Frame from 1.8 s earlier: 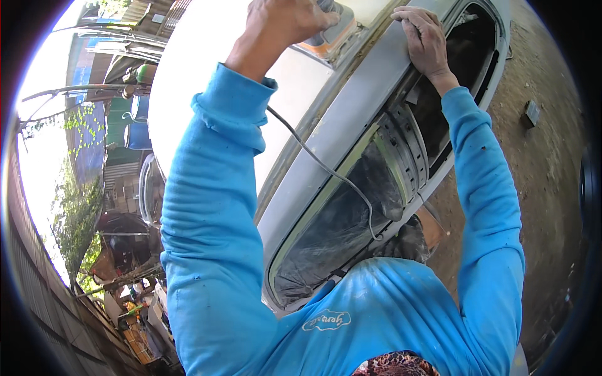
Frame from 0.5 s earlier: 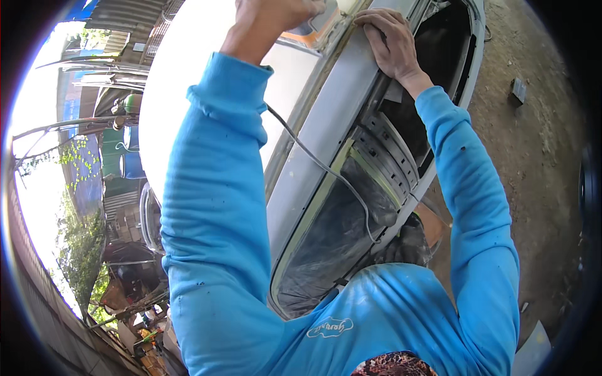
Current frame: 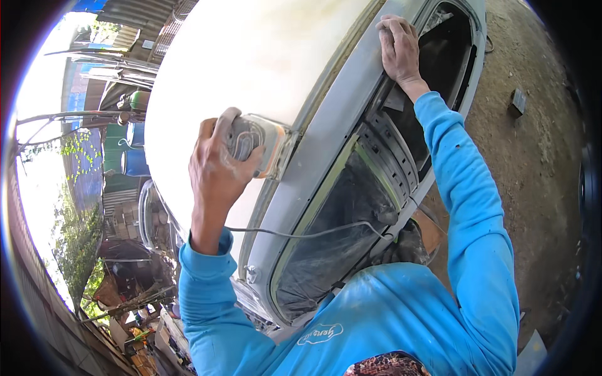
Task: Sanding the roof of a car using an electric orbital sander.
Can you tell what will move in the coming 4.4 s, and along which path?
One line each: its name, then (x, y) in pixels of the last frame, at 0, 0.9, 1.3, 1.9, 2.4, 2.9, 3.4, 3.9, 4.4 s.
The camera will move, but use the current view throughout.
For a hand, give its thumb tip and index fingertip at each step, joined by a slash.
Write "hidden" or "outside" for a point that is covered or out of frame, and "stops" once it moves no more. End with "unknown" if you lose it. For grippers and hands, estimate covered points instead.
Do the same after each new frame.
orange and grey electric sander: (258, 147) (323, 21) (288, 79) (290, 84) (217, 241) (239, 179) (215, 251) (213, 247) (205, 221)
left hand: (257, 145)/(239, 109) (334, 13)/outside (288, 77)/(273, 40) (287, 78)/(271, 40) (217, 246)/(194, 228) (236, 177)/(212, 152) (214, 254)/(192, 241) (213, 249)/(189, 237) (192, 209)/(166, 211)
right hand: (383, 29)/(380, 26) (382, 32)/(379, 27) (380, 31)/(379, 27) (385, 27)/(381, 24) (388, 23)/(385, 19) (391, 19)/(387, 16) (393, 18)/(390, 13) stops

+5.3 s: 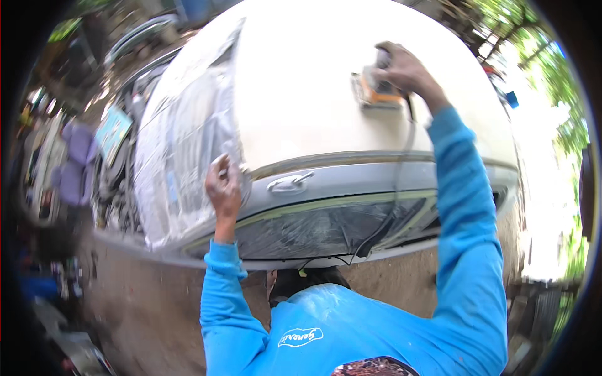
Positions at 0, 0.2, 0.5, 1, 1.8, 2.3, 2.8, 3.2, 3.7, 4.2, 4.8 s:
orange and grey electric sander: (378, 85) (342, 77) (350, 74) (435, 76) (362, 30) (312, 29) (269, 35) (270, 31) (266, 35) (338, 44) (292, 49)
left hand: (231, 167)/(226, 157) (229, 166)/(225, 156) (229, 174)/(224, 161) (236, 187)/(226, 174) (239, 191)/(228, 177) (244, 191)/(232, 175) (248, 190)/(235, 175) (251, 191)/(238, 175) (251, 190)/(238, 174) (247, 187)/(236, 171) (247, 187)/(236, 171)
right hand: (379, 72)/(380, 44) (332, 64)/(338, 45) (340, 61)/(342, 40) (433, 62)/(443, 54) (355, 15)/(361, 3) (304, 15)/(306, 3) (265, 25)/(254, 16) (261, 20)/(255, 9) (258, 26)/(254, 14) (340, 33)/(336, 20) (295, 39)/(280, 30)

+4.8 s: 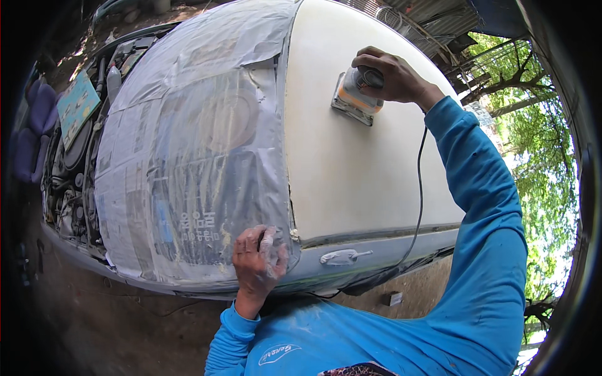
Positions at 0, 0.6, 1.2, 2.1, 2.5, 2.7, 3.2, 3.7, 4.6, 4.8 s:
orange and grey electric sander: (358, 94) (326, 94) (358, 191) (346, 111) (355, 207) (353, 214) (346, 96) (349, 113) (373, 130) (376, 95)
left hand: (278, 246)/(271, 229) (281, 242)/(272, 221) (391, 172)/(381, 134) (366, 58)/(357, 51) (381, 170)/(361, 136) (381, 186)/(362, 149) (374, 45)/(361, 42) (378, 66)/(365, 57) (411, 87)/(399, 76) (411, 57)/(399, 53)
right hand: (365, 85)/(355, 67) (330, 78)/(317, 62) (348, 190)/(341, 172) (330, 88)/(325, 75) (336, 189)/(327, 180) (334, 199)/(327, 195) (337, 74)/(332, 69) (338, 90)/(337, 79) (366, 111)/(362, 97) (371, 73)/(371, 68)

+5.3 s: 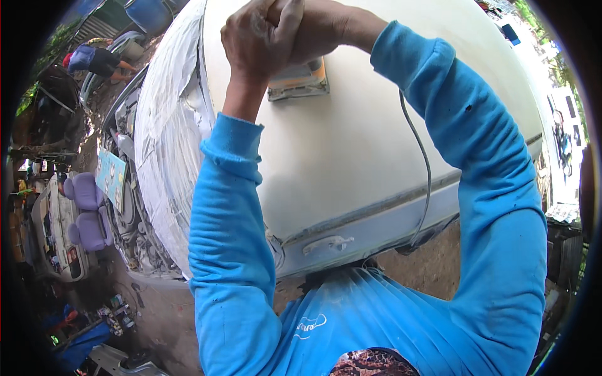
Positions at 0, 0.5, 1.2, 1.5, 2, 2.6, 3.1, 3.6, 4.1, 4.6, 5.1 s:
orange and grey electric sander: (299, 75) (329, 233) (448, 170) (469, 158) (386, 206) (415, 184) (480, 138) (417, 131) (346, 139) (385, 76) (424, 70)
left hand: (296, 1)/(289, 3) (341, 193)/(310, 154) (499, 136)/(490, 111) (519, 135)/(510, 114) (407, 159)/(400, 123) (454, 136)/(446, 110) (523, 114)/(516, 102) (358, 75)/(346, 46) (304, 224)/(279, 212) stops
right hand: (279, 58)/(278, 51) (309, 205)/(304, 196) (455, 145)/(456, 130) (469, 143)/(473, 116) (359, 177)/(357, 157) (402, 152)/(402, 140) (477, 114)/(477, 103) (411, 132)/(407, 88) (338, 134)/(328, 94) (386, 57)/(373, 33) (427, 50)/(425, 31)

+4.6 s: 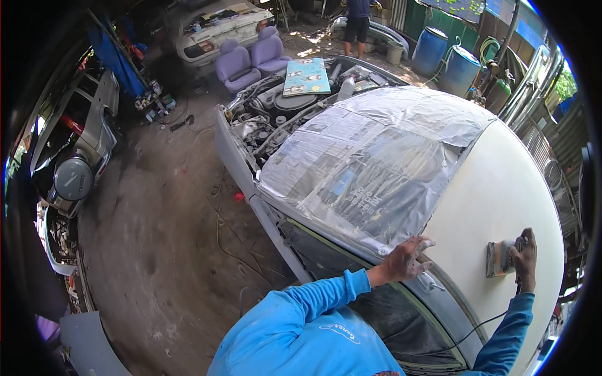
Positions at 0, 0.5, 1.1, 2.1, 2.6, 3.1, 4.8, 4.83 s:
orange and grey electric sander: (505, 257) (515, 275) (505, 268) (500, 270) (505, 270) stops
left hand: (429, 265)/(434, 243) (426, 263)/(431, 244) (423, 257)/(428, 247) (475, 273)/(471, 257) (477, 277)/(472, 262) (479, 281)/(475, 264) (492, 283)/(492, 270) (492, 283)/(492, 270)
right hand: (514, 250)/(521, 236) (526, 267)/(533, 260) (515, 258)/(524, 249) stops

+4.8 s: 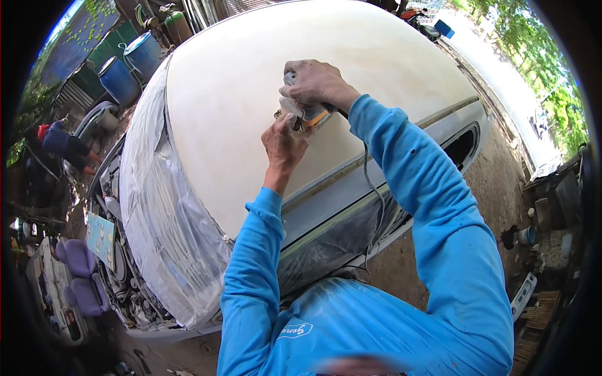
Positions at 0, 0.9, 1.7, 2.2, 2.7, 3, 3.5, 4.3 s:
orange and grey electric sander: (303, 105) (309, 103) (312, 106) (320, 103) (322, 102) (340, 99) (346, 116) (323, 70)
brown sandpaper sheet: hidden hidden hidden hidden hidden (308, 107) (225, 156) (255, 371)
left hand: (315, 127)/(298, 125) (318, 131)/(297, 126) (291, 118)/(279, 96) (302, 108)/(294, 90) (299, 92)/(295, 91) (311, 115)/(307, 105) (206, 174)/(216, 169) outside
right hand: (287, 92)/(290, 76) (305, 91)/(306, 76) (314, 88)/(313, 74) (322, 85)/(321, 72) (333, 86)/(332, 74) (361, 85)/(359, 74) (358, 97)/(353, 80) (303, 47)/(309, 37)

